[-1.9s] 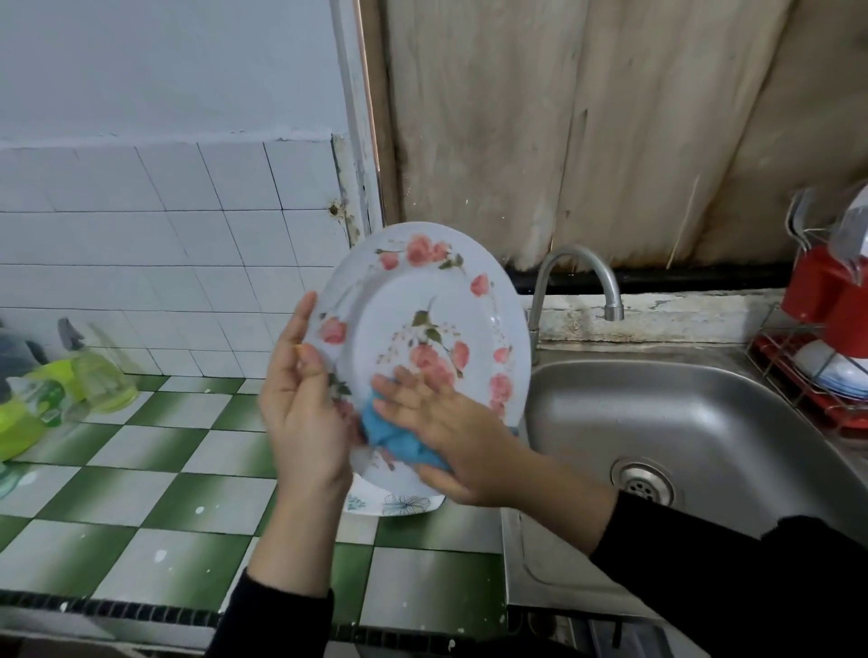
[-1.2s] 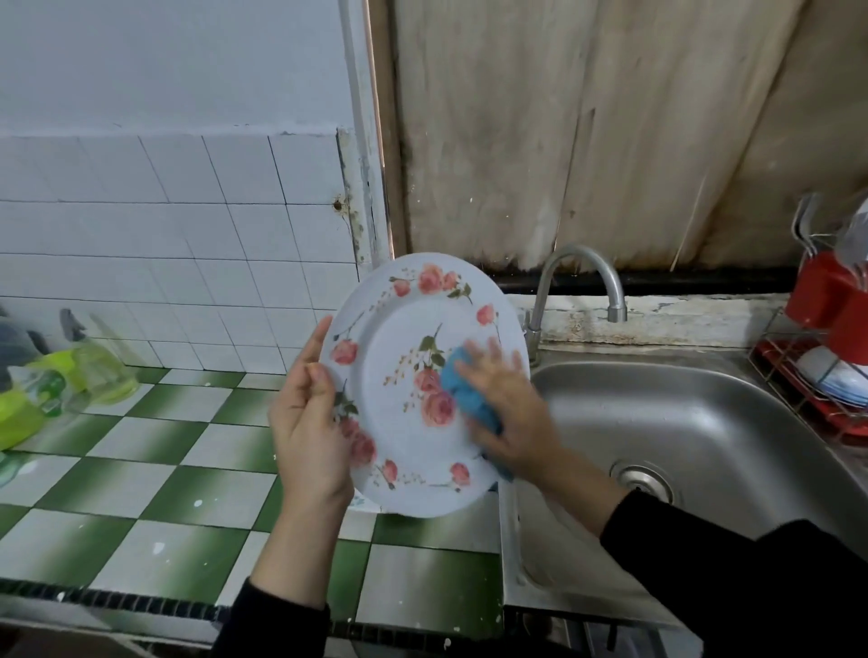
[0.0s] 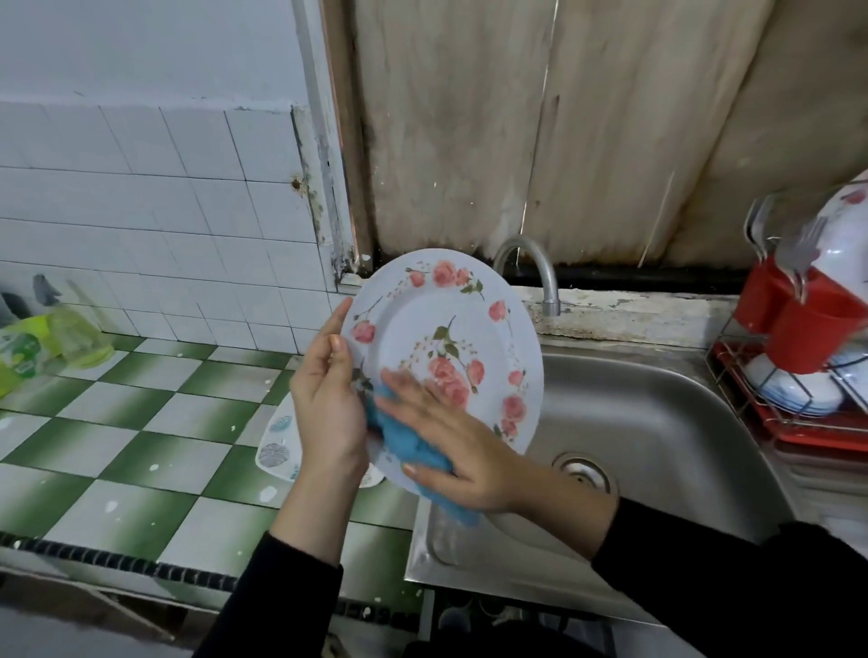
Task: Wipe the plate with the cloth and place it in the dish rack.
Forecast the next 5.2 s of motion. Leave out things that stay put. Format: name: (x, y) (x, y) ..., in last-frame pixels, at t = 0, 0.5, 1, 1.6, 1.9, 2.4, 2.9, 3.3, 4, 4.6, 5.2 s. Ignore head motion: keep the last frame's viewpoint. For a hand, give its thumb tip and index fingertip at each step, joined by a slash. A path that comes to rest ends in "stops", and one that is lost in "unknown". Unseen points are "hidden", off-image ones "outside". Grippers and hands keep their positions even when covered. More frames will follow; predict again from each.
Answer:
round white plate with pink roses: (442, 369) (623, 384) (818, 400) outside outside outside outside outside outside outside outside
blue cloth: (411, 445) (609, 306) (795, 339) outside outside outside outside outside outside outside outside
left hand: (344, 334)/(354, 302) (540, 323)/(550, 283) (725, 324)/(734, 282) outside (861, 282)/outside outside outside outside outside outside outside
right hand: (403, 449)/(388, 386) (593, 300)/(629, 242) (812, 307)/outside outside outside outside outside outside outside outside outside

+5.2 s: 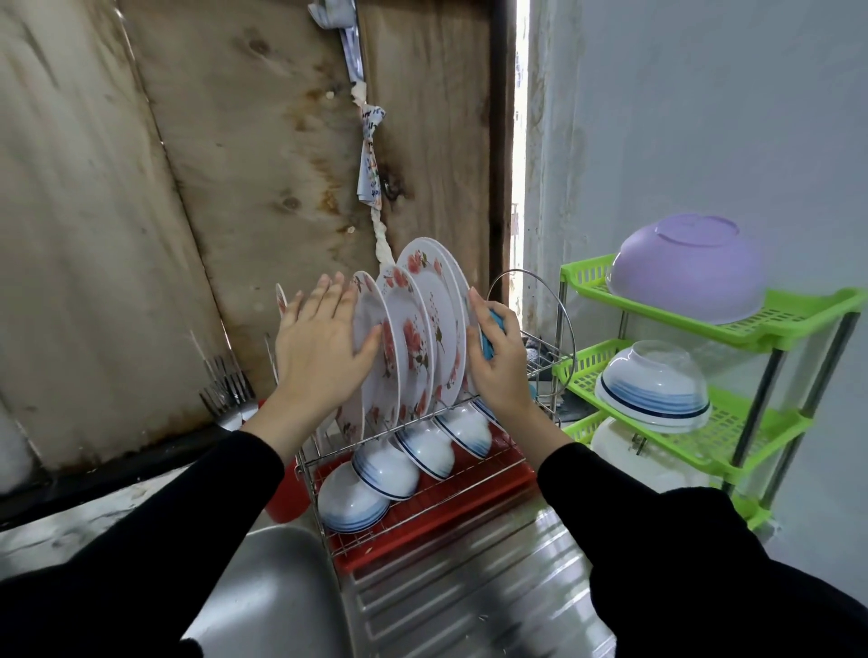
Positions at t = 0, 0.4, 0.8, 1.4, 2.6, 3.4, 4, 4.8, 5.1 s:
round white plate with pink roses: (445, 320) (467, 313) (472, 314) (472, 314) hidden hidden hidden hidden hidden
blue cloth: (491, 336) (501, 336) (495, 419) (330, 567) outside outside outside outside outside
left hand: (379, 322)/(346, 285) (367, 337)/(347, 288) (356, 378)/(336, 323) (208, 602)/(193, 541) outside outside outside outside outside
right hand: (470, 328)/(476, 287) (478, 329)/(500, 290) (483, 377)/(513, 343) (307, 571)/(323, 525) outside outside outside outside outside

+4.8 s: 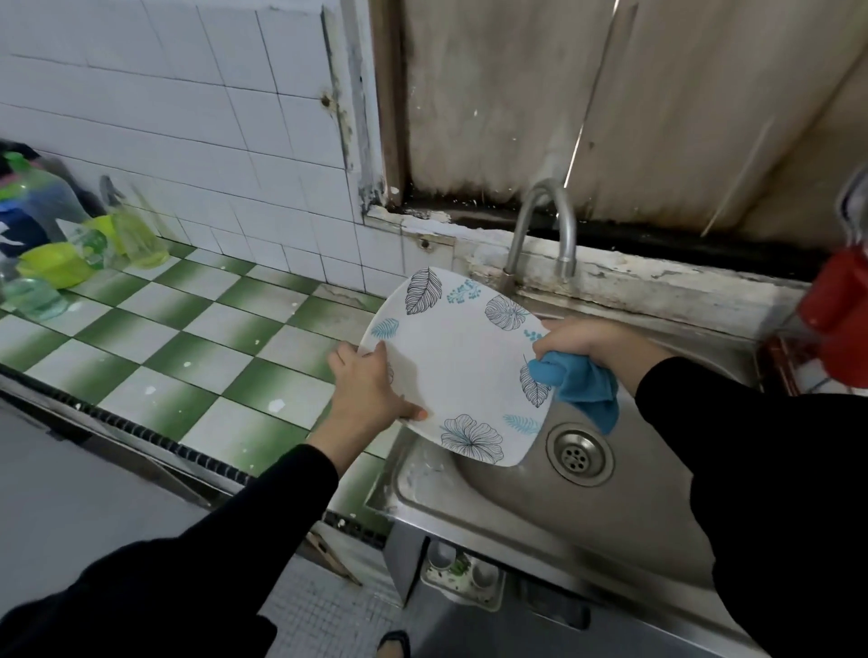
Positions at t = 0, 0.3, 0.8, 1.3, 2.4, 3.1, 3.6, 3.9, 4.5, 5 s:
blue cloth: (579, 384) (616, 400) (655, 427) (608, 418) (734, 288) (625, 394) (616, 412) (784, 267) (742, 300) (716, 343)
square white plate with leaf pattern: (458, 366) (492, 377) (541, 396) (553, 390) (719, 417) (687, 373) (694, 342) (747, 373) (730, 373) (687, 383)
left hand: (427, 413)/(383, 362) (469, 436)/(416, 356) (499, 450)/(450, 366) (498, 433)/(488, 374) (643, 403)/(664, 338) (555, 359)/(574, 309) (569, 332)/(593, 291) (632, 363)/(660, 319) (618, 365)/(629, 311) (564, 368)/(589, 327)
right hand: (537, 358)/(536, 356) (583, 368)/(566, 352) (622, 388)/(595, 357) (595, 359)/(606, 348) (731, 269)/(791, 234) (631, 379)/(655, 311) (603, 420)/(611, 354) (782, 239)/(847, 205) (734, 273)/(799, 236) (708, 336)/(772, 287)

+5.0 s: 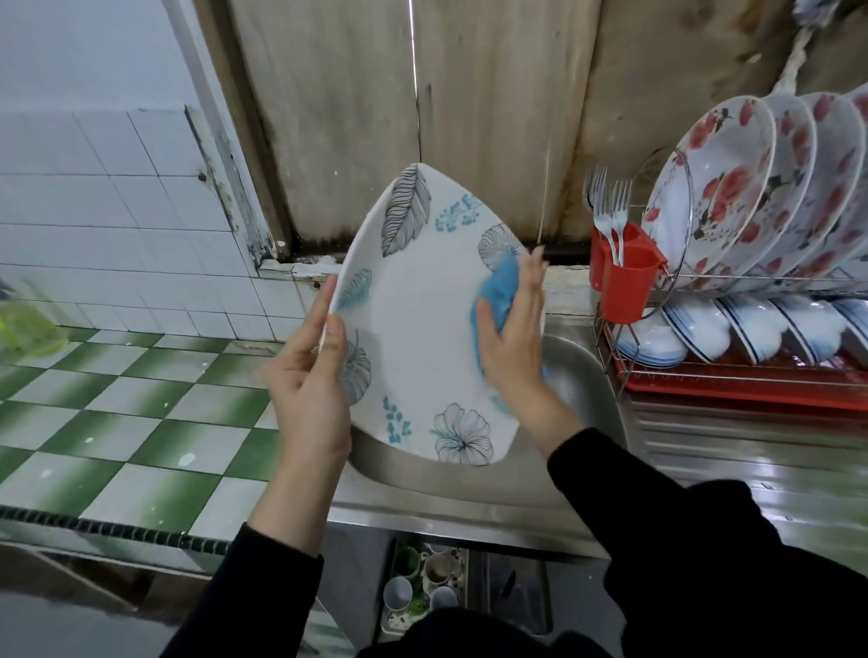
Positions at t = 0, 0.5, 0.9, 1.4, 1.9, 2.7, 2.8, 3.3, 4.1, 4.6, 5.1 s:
blue cloth: (496, 301) (459, 370) (396, 354) (408, 368) (350, 300) (515, 309) (521, 302) (543, 293) (433, 308) (448, 328) (334, 338)
square white plate with leaf pattern: (431, 315) (429, 313) (443, 340) (440, 370) (434, 365) (412, 315) (417, 302) (437, 343) (381, 347) (367, 352) (393, 353)
left hand: (339, 317)/(339, 282) (335, 298)/(323, 262) (342, 313)/(329, 272) (329, 331)/(323, 294) (313, 342)/(304, 304) (283, 318)/(314, 288) (256, 317)/(305, 301) (291, 343)/(316, 332) (266, 283)/(290, 256) (254, 281)/(277, 258) (279, 271)/(306, 244)
right hand: (484, 296)/(522, 255) (453, 353)/(464, 297) (395, 367)/(401, 299) (396, 383)/(384, 318) (335, 312)/(352, 238) (521, 276)/(513, 286) (539, 264)/(516, 273) (549, 268)/(520, 294) (423, 294)/(426, 251) (433, 313)/(436, 283) (323, 353)/(312, 298)

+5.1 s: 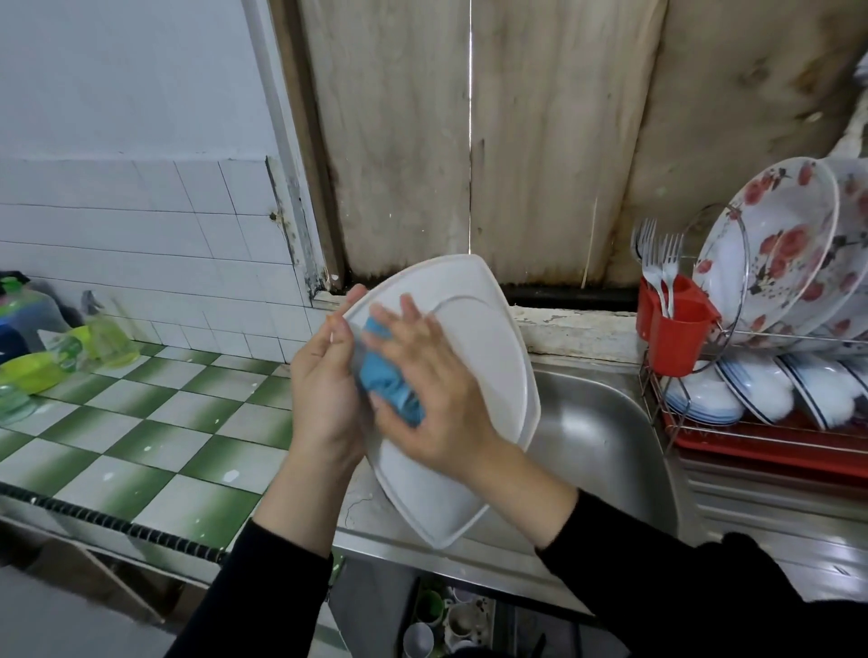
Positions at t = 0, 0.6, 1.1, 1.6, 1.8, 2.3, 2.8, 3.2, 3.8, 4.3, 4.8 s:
blue cloth: (388, 376) (567, 335) (433, 313) (437, 332) (435, 411) (572, 373) (554, 394) (387, 473) (368, 372) (468, 342) (451, 404)
square white plate with leaf pattern: (441, 393) (442, 348) (452, 382) (459, 380) (446, 359) (450, 341) (429, 405) (406, 426) (424, 432) (425, 433) (383, 416)
left hand: (345, 312)/(369, 288) (326, 277)/(362, 254) (394, 298)/(416, 274) (391, 310)/(406, 286) (363, 300)/(385, 280) (321, 301)/(357, 287) (298, 369)/(300, 348) (282, 352)/(296, 331) (329, 344)/(339, 314) (369, 353)/(392, 334) (300, 336)/(308, 303)
right hand: (377, 389)/(371, 338) (557, 302)/(560, 275) (420, 315)/(419, 264) (428, 326)/(430, 281) (436, 409)/(442, 355) (596, 343)/(585, 351) (517, 349)/(512, 357) (371, 464)/(358, 403) (353, 377)/(373, 314) (469, 315)/(507, 286) (445, 378)/(465, 335)

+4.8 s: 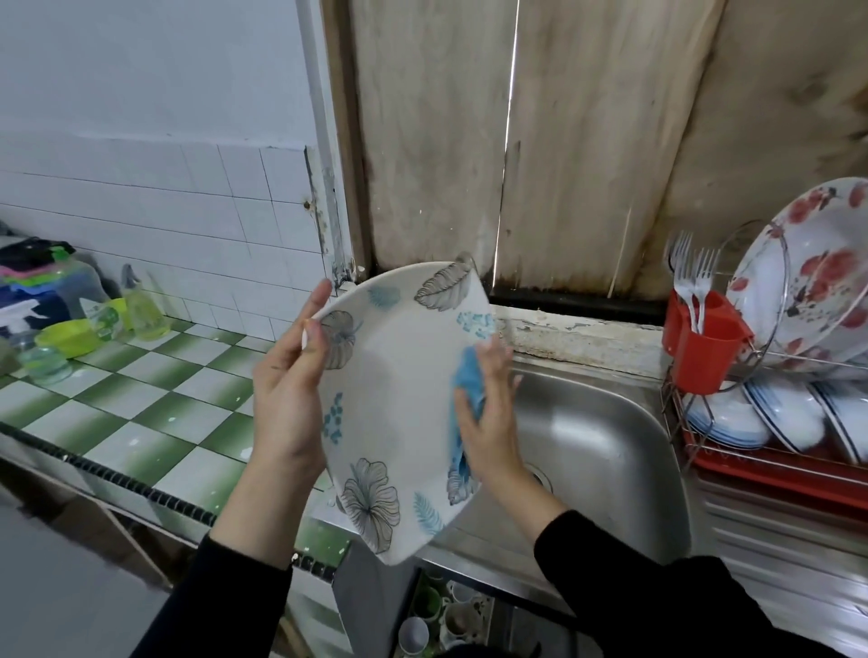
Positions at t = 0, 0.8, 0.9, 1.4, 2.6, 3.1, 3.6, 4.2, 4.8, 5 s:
blue cloth: (468, 400) (378, 458) (436, 442) (443, 342) (567, 551) outside outside hidden outside outside
square white plate with leaf pattern: (404, 404) (419, 402) (408, 389) (465, 419) (412, 413) (762, 476) outside outside outside outside
left hand: (330, 319)/(341, 289) (325, 322)/(344, 295) (314, 315)/(333, 285) (393, 324)/(429, 309) (276, 342)/(294, 318) (554, 426)/(588, 432) outside outside outside outside
right hand: (465, 374)/(488, 334) (379, 453)/(382, 385) (425, 441)/(438, 378) (425, 341)/(465, 281) (533, 487)/(602, 429) outside unknown

